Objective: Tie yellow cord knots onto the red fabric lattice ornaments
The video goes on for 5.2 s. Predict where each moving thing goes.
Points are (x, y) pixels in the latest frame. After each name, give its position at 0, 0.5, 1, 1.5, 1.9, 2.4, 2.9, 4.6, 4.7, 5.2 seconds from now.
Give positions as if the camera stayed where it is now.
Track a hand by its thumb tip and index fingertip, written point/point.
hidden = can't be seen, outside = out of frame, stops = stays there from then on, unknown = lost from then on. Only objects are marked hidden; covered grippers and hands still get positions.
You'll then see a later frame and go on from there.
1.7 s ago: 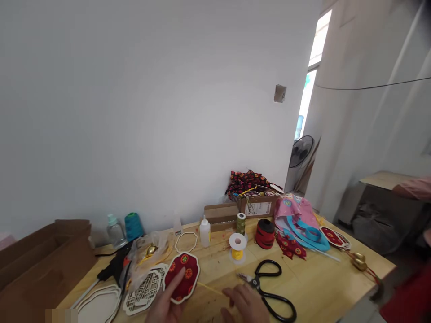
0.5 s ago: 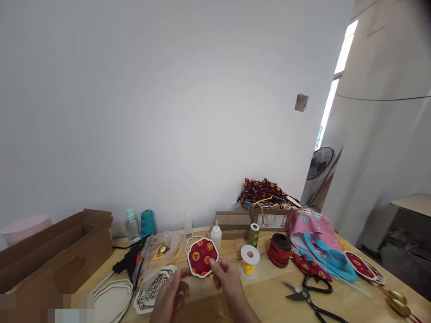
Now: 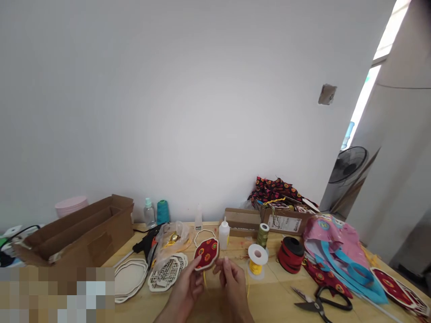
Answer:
red fabric lattice ornament: (207, 254) (207, 255) (208, 256) (214, 261) (206, 257) (196, 248) (193, 248) hidden (224, 236) (216, 247)
yellow cord: (205, 281) (209, 284) (205, 291) (212, 295) (206, 288) (208, 280) (219, 266) (230, 284) (232, 280) (226, 283)
right hand: (224, 257)/(216, 268) (213, 269)/(209, 268) (209, 276)/(207, 282) (212, 279)/(209, 273) (209, 276)/(208, 289) (213, 268)/(198, 290) (246, 252)/(242, 270) (228, 265)/(229, 275) (230, 262)/(231, 273) (229, 261)/(223, 270)

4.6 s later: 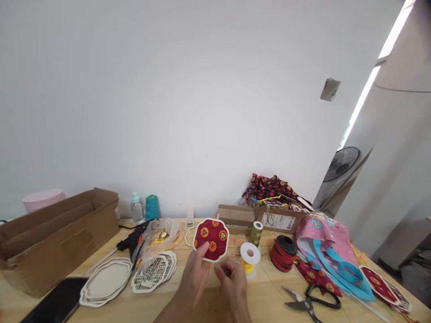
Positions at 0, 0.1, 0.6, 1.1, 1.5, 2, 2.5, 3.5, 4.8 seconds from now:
red fabric lattice ornament: hidden (215, 237) (206, 247) (203, 281) (197, 280) (193, 271) (192, 271) (191, 270) (195, 283)
yellow cord: (220, 285) (221, 283) (215, 287) (226, 299) (220, 293) (220, 291) (217, 291) (213, 277) (224, 289)
right hand: (218, 265)/(218, 276) (220, 263)/(221, 274) (218, 263)/(212, 273) (217, 265)/(226, 280) (217, 266)/(219, 284) (214, 265)/(208, 268) (214, 271)/(208, 278) (211, 266)/(209, 275) (283, 322)/(274, 295)

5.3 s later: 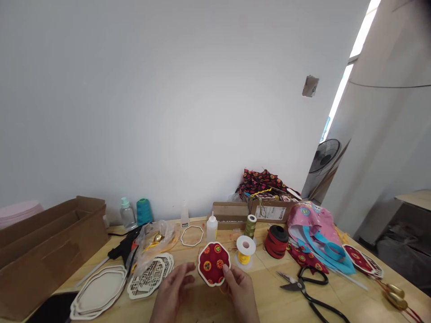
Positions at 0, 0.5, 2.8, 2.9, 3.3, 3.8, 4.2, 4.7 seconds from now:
red fabric lattice ornament: (214, 264) (201, 262) hidden (160, 249) (163, 249) (172, 251) (188, 251) (196, 258)
yellow cord: (226, 292) (224, 281) (214, 294) (212, 296) (210, 296) (224, 298) (202, 306) (199, 311)
white spool of yellow cord: (245, 251) (244, 249) (318, 270) (290, 259) (267, 252) (269, 244) stops
left hand: (188, 264)/(192, 261) (199, 270)/(200, 265) unknown
right hand: (223, 264)/(220, 278) (237, 258)/(238, 249) (317, 251)/(315, 241) (291, 247)/(291, 235) (266, 250)/(263, 236) (264, 247)/(263, 232) (200, 267)/(193, 266) (192, 291)/(186, 298)

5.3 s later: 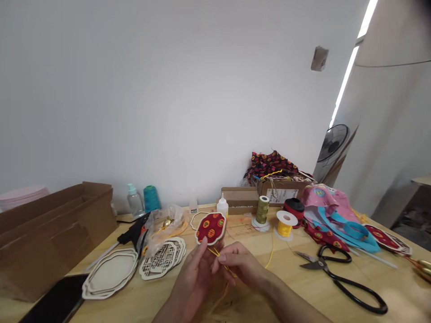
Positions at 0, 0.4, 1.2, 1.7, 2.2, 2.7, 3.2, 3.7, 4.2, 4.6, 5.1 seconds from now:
red fabric lattice ornament: (211, 229) (197, 228) (205, 235) (204, 236) (189, 227) (176, 229) (187, 230) (207, 236) (204, 242) (207, 248) (219, 232)
yellow cord: (223, 269) (220, 275) (216, 281) (215, 285) (211, 255) (213, 241) (222, 261) (217, 275) (211, 259) (211, 281) (211, 280)
left hand: (210, 241)/(218, 241) (200, 241)/(200, 228) (208, 244)/(211, 234) (204, 242)/(206, 230) (192, 235)/(193, 226) (182, 235)/(182, 220) (190, 237)/(193, 225) (215, 249)/(216, 230) (209, 249)/(212, 243) (224, 254)/(229, 256) (226, 258)/(235, 256)
right hand: (218, 258)/(212, 275) (229, 285)/(227, 298) (217, 260)/(212, 270) (218, 261)/(215, 272) (219, 268)/(207, 279) (244, 249)/(235, 258) (234, 239)/(231, 234) (218, 259)/(215, 266) (214, 264)/(213, 268) (226, 230)/(221, 260) (231, 233)/(237, 247)

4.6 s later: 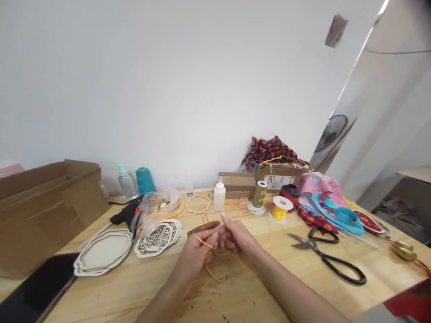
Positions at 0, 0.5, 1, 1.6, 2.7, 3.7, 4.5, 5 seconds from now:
red fabric lattice ornament: (203, 228) (217, 213) (244, 189) (249, 187) (218, 210) (214, 219) (213, 222) (207, 213)
yellow cord: (208, 258) (208, 257) (220, 224) (223, 232) (213, 288) (206, 260) (210, 258) (209, 255)
left hand: (221, 233)/(226, 236) (223, 237)/(232, 236) (213, 229)/(222, 235) (221, 241)/(229, 251) (218, 232)/(221, 237) (209, 223)/(214, 222) stops
right hand: (223, 212)/(217, 239) (229, 214)/(234, 228) (250, 198)/(248, 205) (256, 196)/(252, 203) (226, 214)/(227, 222) (215, 230)/(209, 238) (218, 280)/(212, 293) (214, 277)/(209, 293)

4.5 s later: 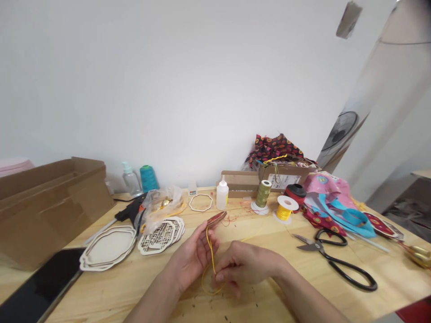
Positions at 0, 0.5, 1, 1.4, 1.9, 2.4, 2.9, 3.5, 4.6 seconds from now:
red fabric lattice ornament: (215, 221) (209, 212) (180, 195) (190, 200) (202, 203) (200, 207) (206, 219) (209, 223) (209, 222)
yellow cord: (212, 257) (211, 254) (209, 245) (205, 272) (208, 258) (206, 262) (209, 271) (210, 277) (214, 258)
left hand: (208, 223)/(213, 223) (209, 221)/(213, 221) (190, 208)/(193, 208) (193, 213)/(200, 207) (195, 216)/(202, 207) (201, 217)/(205, 218) (214, 226)/(214, 223) (220, 231)/(223, 230) (220, 229)/(221, 229)
right hand: (220, 280)/(213, 292) (215, 277)/(211, 293) (220, 265)/(219, 280) (234, 243)/(230, 248) (218, 238)/(219, 250) (218, 260)/(220, 268) (237, 219)/(233, 218) (221, 232)/(216, 233) (218, 233)/(219, 240)

